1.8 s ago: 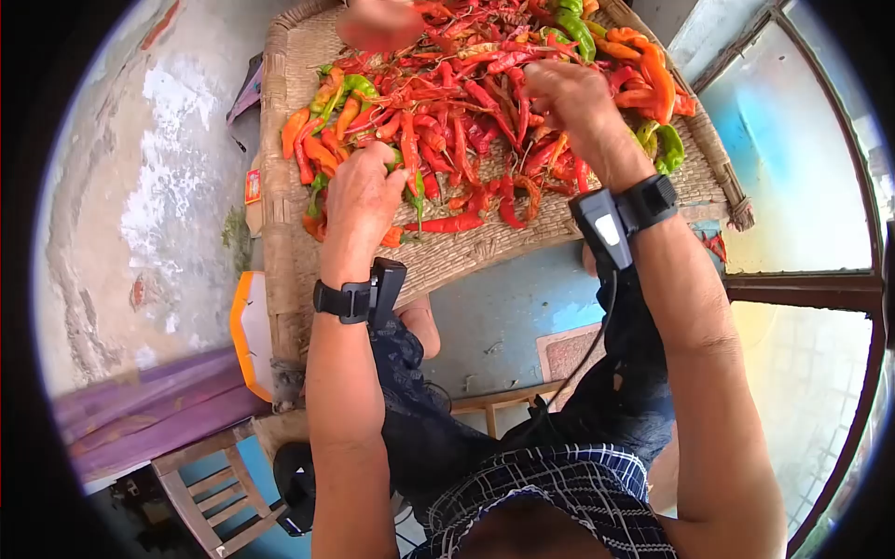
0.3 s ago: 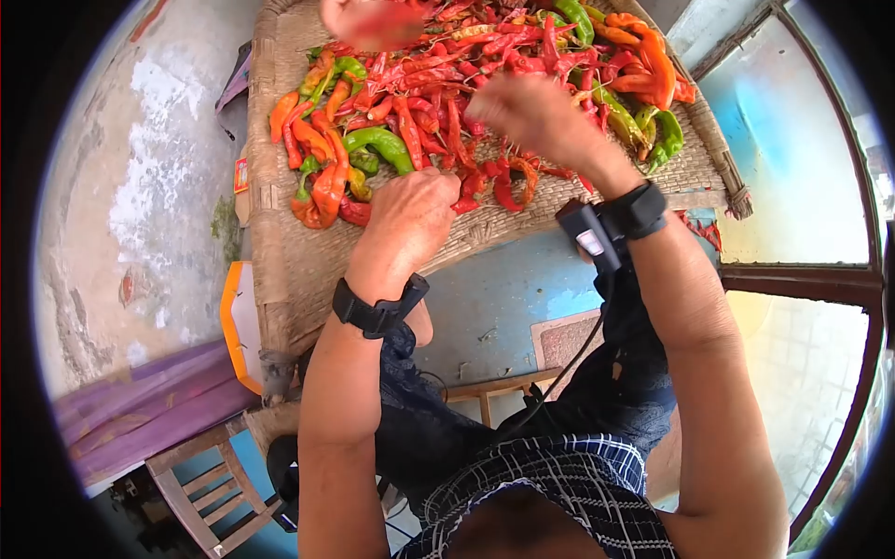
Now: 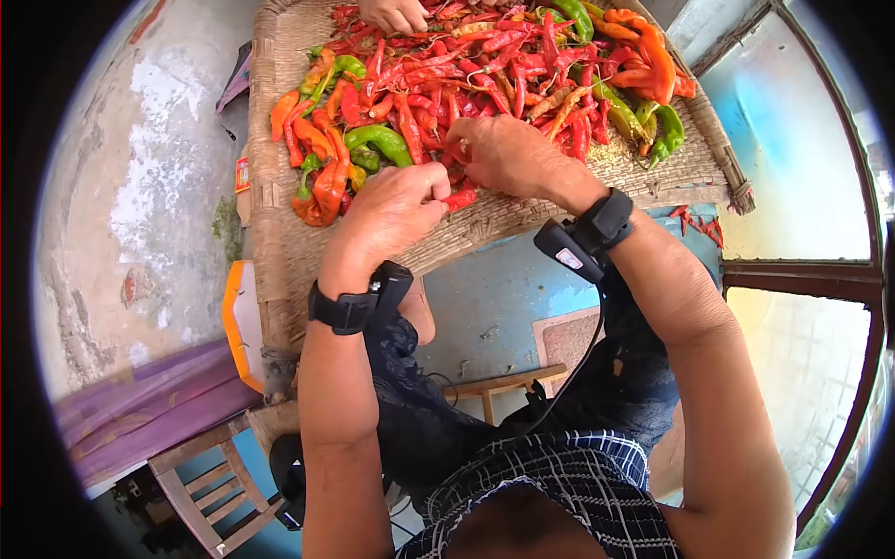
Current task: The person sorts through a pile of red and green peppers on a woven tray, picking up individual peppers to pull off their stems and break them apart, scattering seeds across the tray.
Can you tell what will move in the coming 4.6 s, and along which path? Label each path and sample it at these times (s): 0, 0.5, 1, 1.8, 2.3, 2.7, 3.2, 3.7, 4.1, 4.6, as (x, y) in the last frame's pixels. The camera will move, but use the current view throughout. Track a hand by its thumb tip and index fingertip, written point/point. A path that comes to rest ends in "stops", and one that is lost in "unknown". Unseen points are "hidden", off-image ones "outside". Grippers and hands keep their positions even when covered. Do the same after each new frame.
curved red pepper: hidden hidden hidden (452, 118) (426, 109) (421, 121) (420, 128) (406, 110) hidden hidden
red chili pepper: (456, 157) (489, 56) hidden hidden hidden hidden hidden hidden hidden hidden
slender red pepper: (459, 200) (416, 142) (505, 35) hidden hidden hidden hidden hidden hidden hidden
red chili pepper: hidden hidden hidden (520, 157) (502, 151) (508, 41) hidden hidden hidden hidden
left hand: (439, 204)/(434, 201) (414, 129)/(410, 137) (453, 122)/(457, 125) (447, 151)/(442, 128) (443, 134)/(448, 125) (450, 134)/(456, 129) (449, 139)/(453, 135) (441, 105)/(442, 109) (412, 108)/(402, 98) (419, 100)/(383, 75)
right hand: (465, 165)/(456, 136) (489, 69)/(484, 66) (502, 63)/(512, 76) (547, 44)/(551, 23) (516, 156)/(517, 148) (533, 39)/(542, 22) (460, 141)/(460, 146) (448, 98)/(460, 115) (498, 80)/(507, 97) (512, 81)/(517, 59)

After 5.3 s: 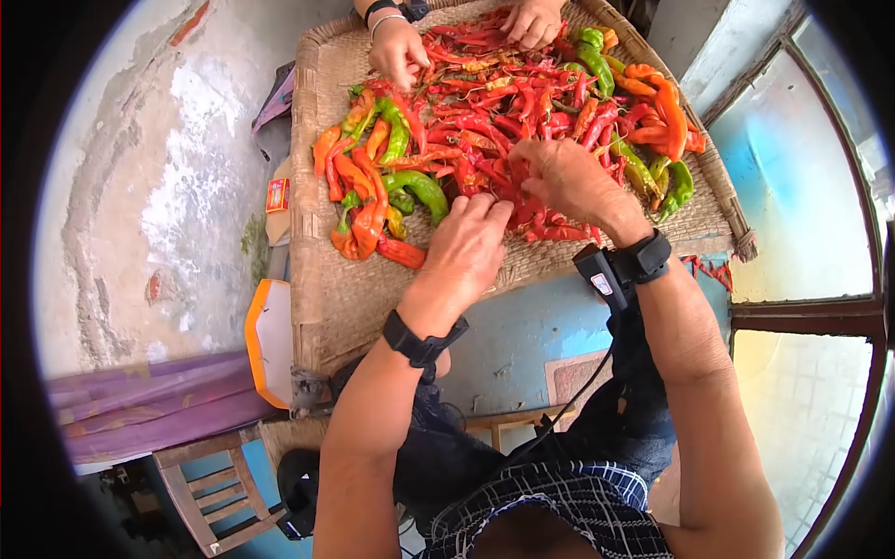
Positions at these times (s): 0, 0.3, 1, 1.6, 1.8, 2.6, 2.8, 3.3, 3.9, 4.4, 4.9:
short red pepper: hidden hidden (451, 159) (525, 92) hidden hidden hidden hidden hidden hidden hidden
thin red pepper: hidden hidden hidden (465, 208) (467, 211) (448, 179) (432, 192) (493, 175) hidden hidden hidden
small orange-red pepper: hidden hidden hidden hidden hidden hidden hidden hidden (464, 141) (532, 74) hidden
left hand: (500, 233)/(505, 208) (432, 176)/(427, 159) (459, 170)/(443, 144) (470, 200)/(455, 189) (463, 210)/(453, 191) (444, 196)/(441, 180) (435, 187)/(437, 175) (457, 190)/(453, 187) (473, 151)/(471, 146) (416, 144)/(422, 148) (409, 143)/(416, 148)
right hand: (531, 179)/(518, 157) (530, 142)/(519, 128) (465, 200)/(466, 190) (537, 106)/(548, 88) (502, 231)/(487, 221) (504, 227)/(500, 217) (507, 228)/(510, 218) (488, 150)/(495, 157) (483, 157)/(488, 150) (543, 67)/(541, 93) (492, 160)/(493, 153)

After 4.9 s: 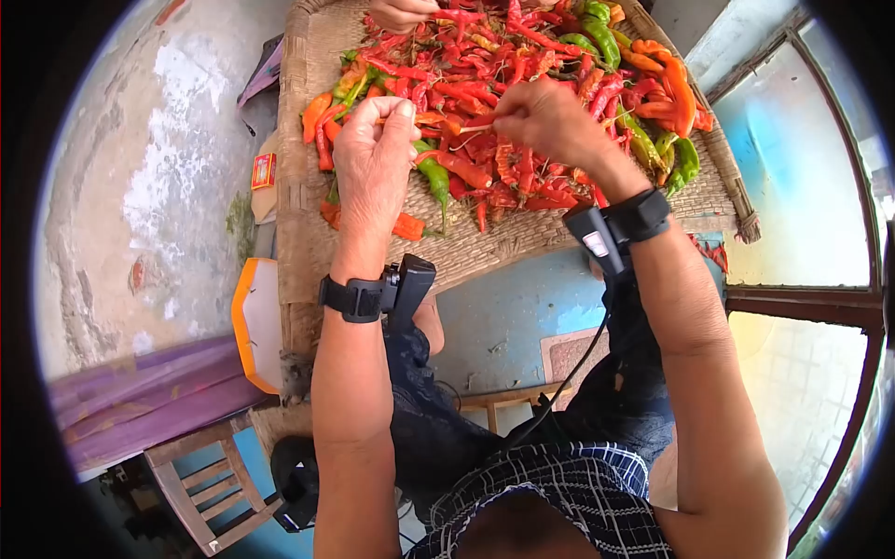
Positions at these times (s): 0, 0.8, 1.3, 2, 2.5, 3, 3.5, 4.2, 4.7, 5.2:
orange-red chili pepper: hidden hidden hidden hidden hidden (479, 162) (480, 137) hidden hidden hidden
long wrinkled red pepper: hidden hidden hidden hidden hidden hidden (530, 204) (530, 204) (530, 204) (506, 199)
tapered red pepper: hidden hidden hidden hidden hidden hidden hidden (503, 159) (578, 50) (578, 65)
left hand: (410, 103)/(416, 109) (454, 118)/(446, 111) (457, 133)/(459, 124) (446, 120)/(446, 108) (478, 148)/(471, 131) (473, 142)/(463, 139) (464, 114)/(460, 114) (487, 184)/(485, 175) (495, 189)/(482, 175) (479, 189)/(475, 185)
right hand: (496, 125)/(497, 119) (545, 65)/(549, 74) (495, 168)/(497, 135) (484, 144)/(480, 120) (577, 56)/(604, 66) (510, 162)/(518, 155) (496, 127)/(497, 112) (519, 176)/(512, 162) (565, 82)/(565, 70) (528, 200)/(526, 193)

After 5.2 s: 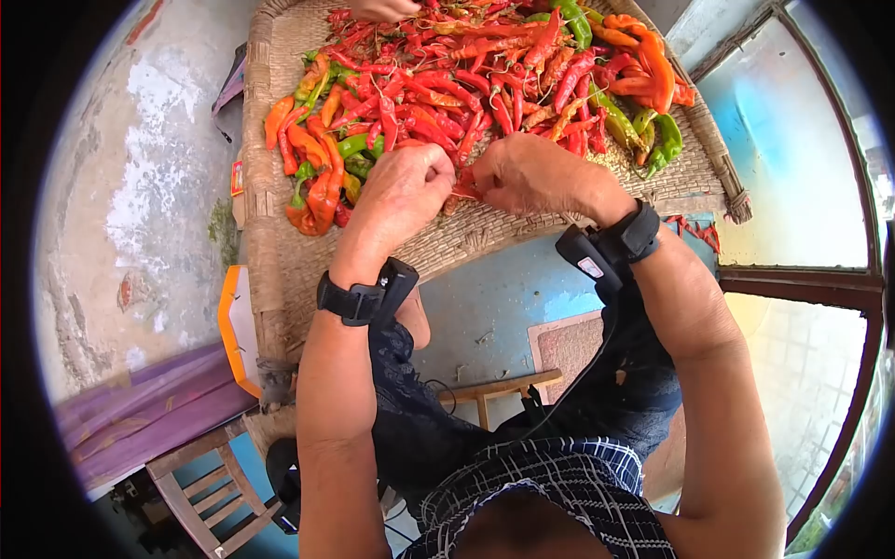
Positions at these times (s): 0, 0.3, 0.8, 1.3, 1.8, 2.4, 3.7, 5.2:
long wrinkled red pepper: (468, 190) (491, 166) hidden hidden hidden hidden hidden hidden
curved orange pepper: hidden hidden hidden hidden hidden (443, 126) (485, 46) hidden
left hand: (442, 181)/(438, 177) (418, 166)/(419, 161) (446, 184)/(435, 175) (457, 196)/(440, 179) (428, 185)/(429, 161) (433, 155)/(440, 135) (406, 170)/(404, 134) (378, 135)/(385, 83)
right hand: (495, 190)/(492, 182) (506, 169)/(505, 174) (472, 181)/(469, 165) (525, 48)/(539, 35) (515, 162)/(510, 153) (441, 104)/(441, 128) (430, 158)/(429, 151) (488, 85)/(493, 63)

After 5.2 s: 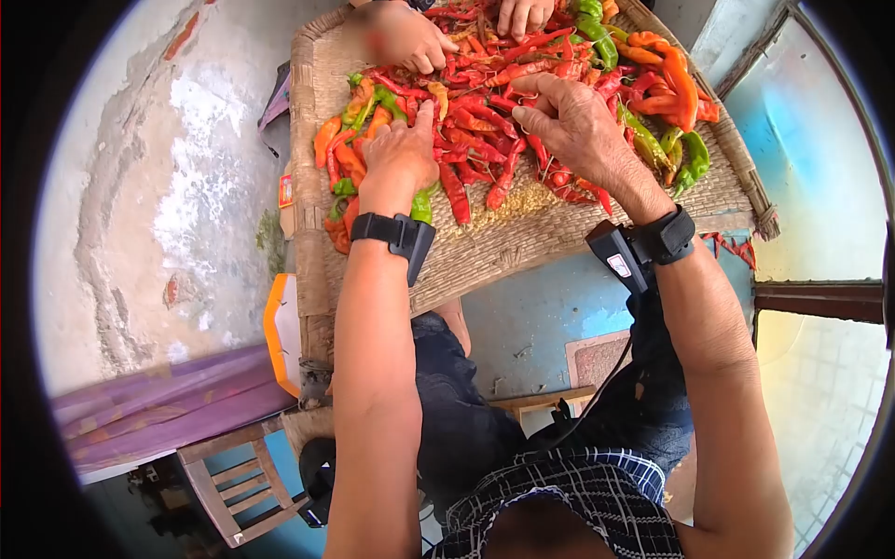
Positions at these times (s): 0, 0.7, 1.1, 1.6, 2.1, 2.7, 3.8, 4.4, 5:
yellow-orange pepper: (439, 101) (439, 101) (439, 101) (471, 109) (511, 84) (530, 42) (530, 42) hidden hidden
red chili pepper: hidden hidden hidden hidden hidden hidden (489, 137) (505, 47) hidden
left hand: (420, 157)/(425, 109) (508, 198)/(529, 160) (445, 174)/(440, 148) (474, 170)/(460, 140) (447, 145)/(443, 146) (451, 135)/(455, 141) (471, 143)/(474, 142) (454, 147)/(452, 149) (441, 144)/(443, 140)
right hand: (519, 113)/(523, 91) (543, 137)/(540, 123) (527, 148)/(524, 131) (487, 134)/(492, 101) (520, 106)/(539, 123) (475, 159)/(482, 163) (500, 142)/(502, 142) (519, 70)/(520, 65) (530, 193)/(533, 190)

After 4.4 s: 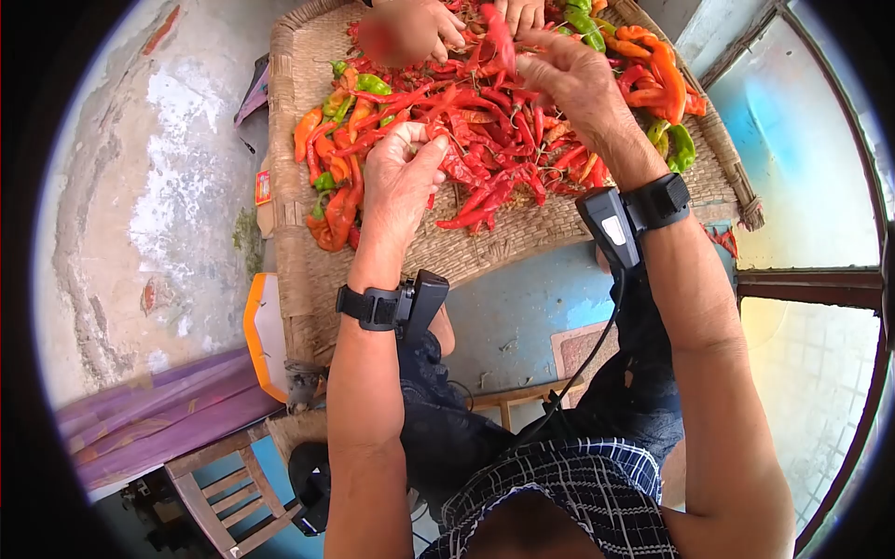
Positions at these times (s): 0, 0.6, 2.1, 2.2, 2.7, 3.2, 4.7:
long red pepper: hidden hidden hidden hidden (486, 183) (531, 34) hidden
plump red pepper: hidden hidden hidden hidden hidden (428, 162) (446, 128)
red chili pepper: hidden hidden hidden hidden hidden (411, 124) (511, 64)
left hand: (444, 137)/(442, 139) (431, 133)/(432, 129) (421, 125)/(427, 118) (423, 127)/(431, 119) (441, 187)/(444, 177) (423, 140)/(417, 153) (458, 148)/(436, 104)
right hand: (514, 59)/(513, 55) (521, 184)/(523, 181) (468, 127)/(476, 117) (454, 168)/(454, 156) (500, 155)/(492, 128) (548, 50)/(556, 41) (525, 68)/(529, 64)

